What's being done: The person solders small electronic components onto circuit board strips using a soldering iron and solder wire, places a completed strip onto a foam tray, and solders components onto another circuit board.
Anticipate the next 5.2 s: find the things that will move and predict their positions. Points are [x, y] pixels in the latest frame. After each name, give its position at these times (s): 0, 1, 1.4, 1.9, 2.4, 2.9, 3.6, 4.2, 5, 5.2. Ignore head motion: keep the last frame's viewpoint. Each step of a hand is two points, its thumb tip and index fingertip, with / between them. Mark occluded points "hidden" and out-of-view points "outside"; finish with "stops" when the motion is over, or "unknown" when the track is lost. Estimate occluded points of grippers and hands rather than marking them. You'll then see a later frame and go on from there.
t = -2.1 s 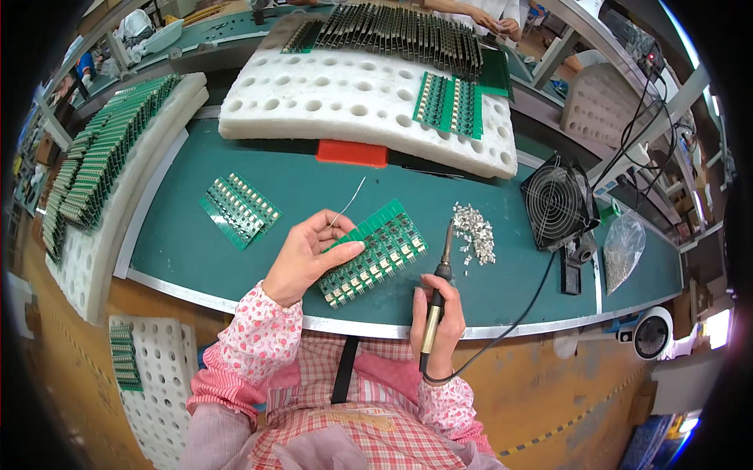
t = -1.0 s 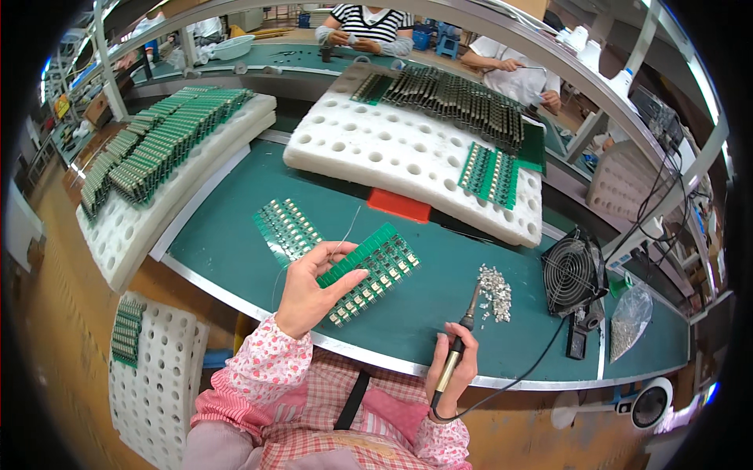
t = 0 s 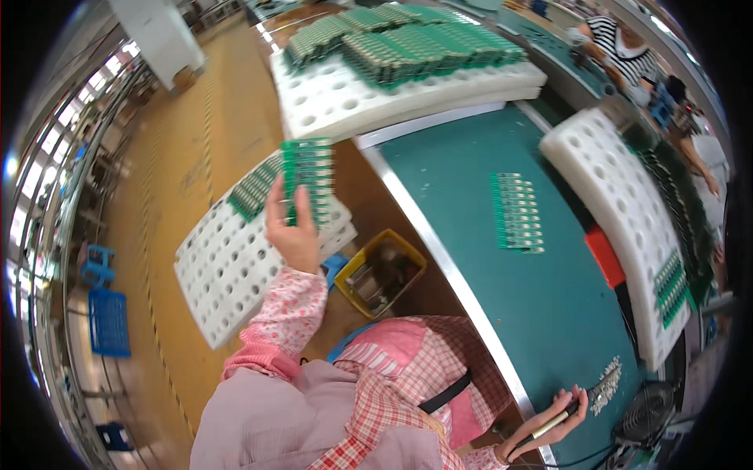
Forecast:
soldering iron: [567, 411] [570, 401] [567, 399] [564, 386] [560, 399] [561, 400] [547, 395] [543, 426] [542, 420] [538, 420]
solder wire: hidden hidden [459, 238] [473, 221] [482, 210] [489, 202] [515, 338] [524, 334] [524, 333] [536, 326]
green circuit board strip: [308, 182] [233, 214] stops
green circuit board strip: [509, 213] [509, 213] [509, 213] [509, 213] [495, 208] [492, 252] [543, 335] stops
left hand: [306, 190]/[287, 174] [222, 216]/[223, 227] [441, 242]/[417, 251] [552, 186]/[572, 178] [471, 193]/[512, 202] [474, 255]/[506, 239] [511, 360]/[513, 354] [526, 370]/[516, 367] [527, 365]/[523, 364] [537, 356]/[550, 354]
right hand: [571, 397]/[584, 391] [574, 384]/[587, 377] [566, 389]/[578, 384] [555, 377]/[573, 377] [554, 388]/[570, 387] [552, 391]/[569, 389] [527, 388]/[542, 385] [539, 425]/[547, 422] [537, 416]/[545, 415] [529, 415]/[542, 414]

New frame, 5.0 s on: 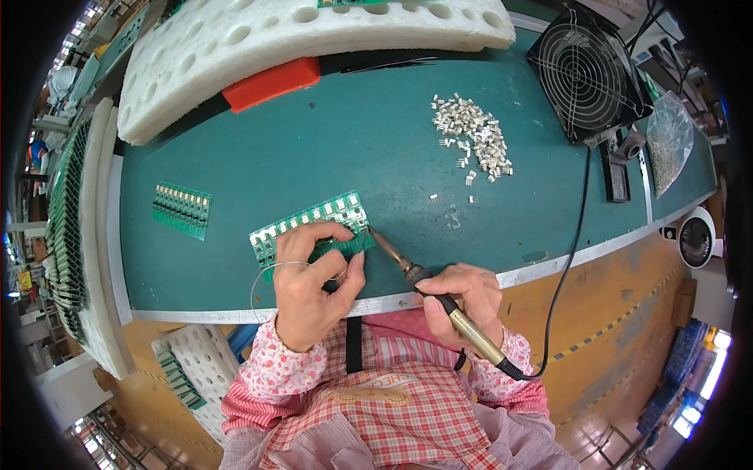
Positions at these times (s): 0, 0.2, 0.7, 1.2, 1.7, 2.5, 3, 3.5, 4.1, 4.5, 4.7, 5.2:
soldering iron: [435, 290] [436, 290] [432, 292] [446, 292] [428, 295] [422, 293] [421, 293] [419, 293] [432, 304] [418, 298] [414, 295] [410, 296]
solder wire: [294, 263] [293, 244] [293, 239] [292, 238] [276, 265] [278, 257] [283, 243] [280, 239] [279, 245] [265, 253] [269, 252] [275, 243]
left hand: [351, 264]/[337, 278] [348, 242]/[349, 230] [349, 236]/[351, 231] [349, 237]/[350, 232] [336, 266]/[323, 277] [342, 262]/[330, 269] [340, 240]/[338, 230] [338, 238]/[338, 227] [337, 238]/[338, 229] [328, 261]/[316, 267] [331, 259]/[317, 264] [331, 244]/[326, 237]
right hand: [423, 295]/[430, 284] [419, 297]/[427, 286] [419, 297]/[425, 286] [440, 296]/[444, 282] [415, 299]/[417, 290] [412, 297]/[415, 286] [413, 295]/[415, 285] [406, 299]/[412, 289] [425, 307]/[426, 295] [405, 299]/[406, 288] [402, 297]/[403, 287] [397, 299]/[402, 289]

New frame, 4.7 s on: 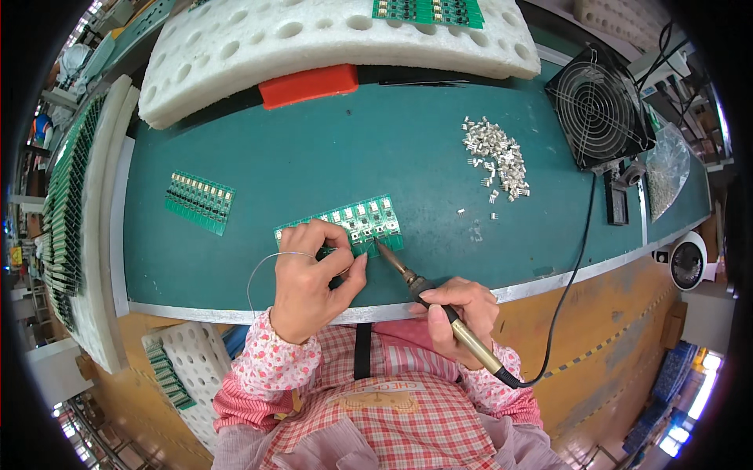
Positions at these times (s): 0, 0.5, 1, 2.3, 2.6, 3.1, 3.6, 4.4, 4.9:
soldering iron: [438, 302] [434, 303] [431, 304] [424, 304] [422, 305] [422, 307] [430, 313] [424, 315] [412, 308]
left hand: [355, 264]/[342, 269] [357, 249]/[355, 242] [357, 246]/[359, 237] [346, 264]/[335, 268] [348, 262]/[338, 262] [345, 250]/[348, 237] unknown
right hand: [426, 304]/[429, 294] [421, 306]/[428, 296] [419, 308]/[427, 298] [418, 308]/[423, 296] [415, 307]/[420, 296] [414, 308]/[420, 297] [420, 315]/[424, 306] [414, 313]/[416, 306] [403, 310]/[405, 299]

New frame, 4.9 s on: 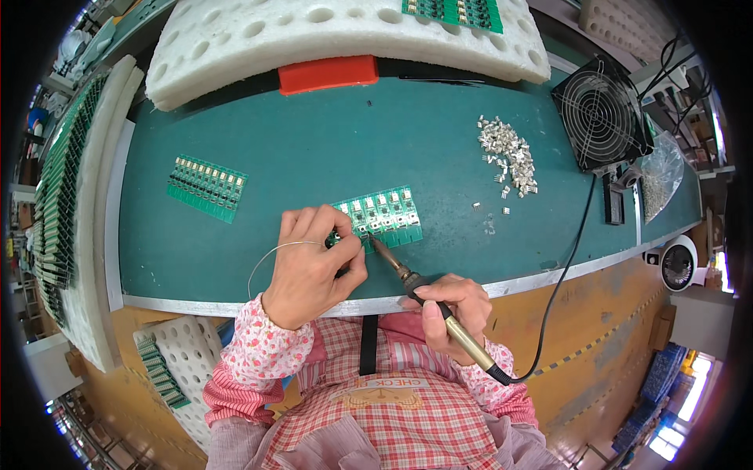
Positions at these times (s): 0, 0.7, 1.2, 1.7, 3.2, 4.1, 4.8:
soldering iron: [429, 298] [428, 301] [462, 308] [434, 284] [433, 308] [446, 318] [430, 311]
solder wire: [299, 242] [296, 233] [307, 231] [317, 290] [313, 239] [313, 237] [292, 255]
green circuit board strip: [360, 222] [360, 223] [367, 222] [378, 226] [384, 224] [383, 224] [376, 227]
left hand: [354, 256]/[349, 256] [351, 242]/[354, 235] [362, 242]/[364, 236] [371, 309]/[359, 301] [359, 246]/[362, 232] [359, 246]/[363, 232] [346, 269]/[338, 270]
right hand: [419, 301]/[423, 290] [417, 303]/[422, 292] [450, 312]/[458, 301] [404, 302]/[409, 291] [421, 306]/[427, 299] [435, 318]/[441, 315] [420, 312]/[423, 302]

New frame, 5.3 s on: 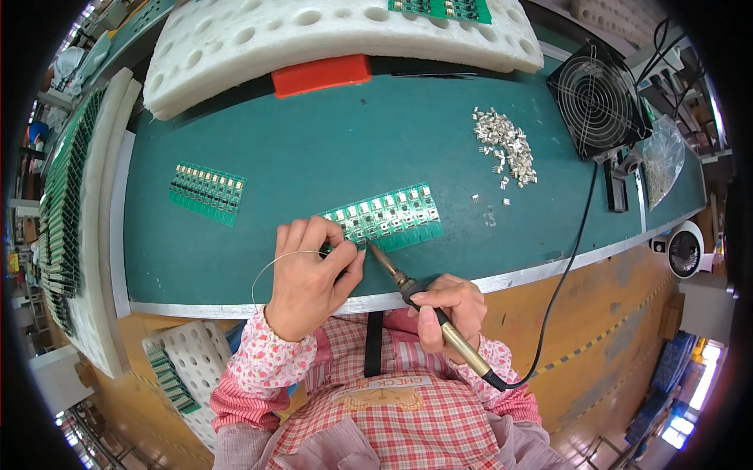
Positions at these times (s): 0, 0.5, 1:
soldering iron: [426, 305] [425, 306] [439, 316]
left hand: [352, 259]/[346, 257] [347, 247]/[350, 242] [346, 248]/[349, 242]
right hand: [416, 304]/[418, 297] [418, 303]/[422, 295] [430, 317]/[436, 309]

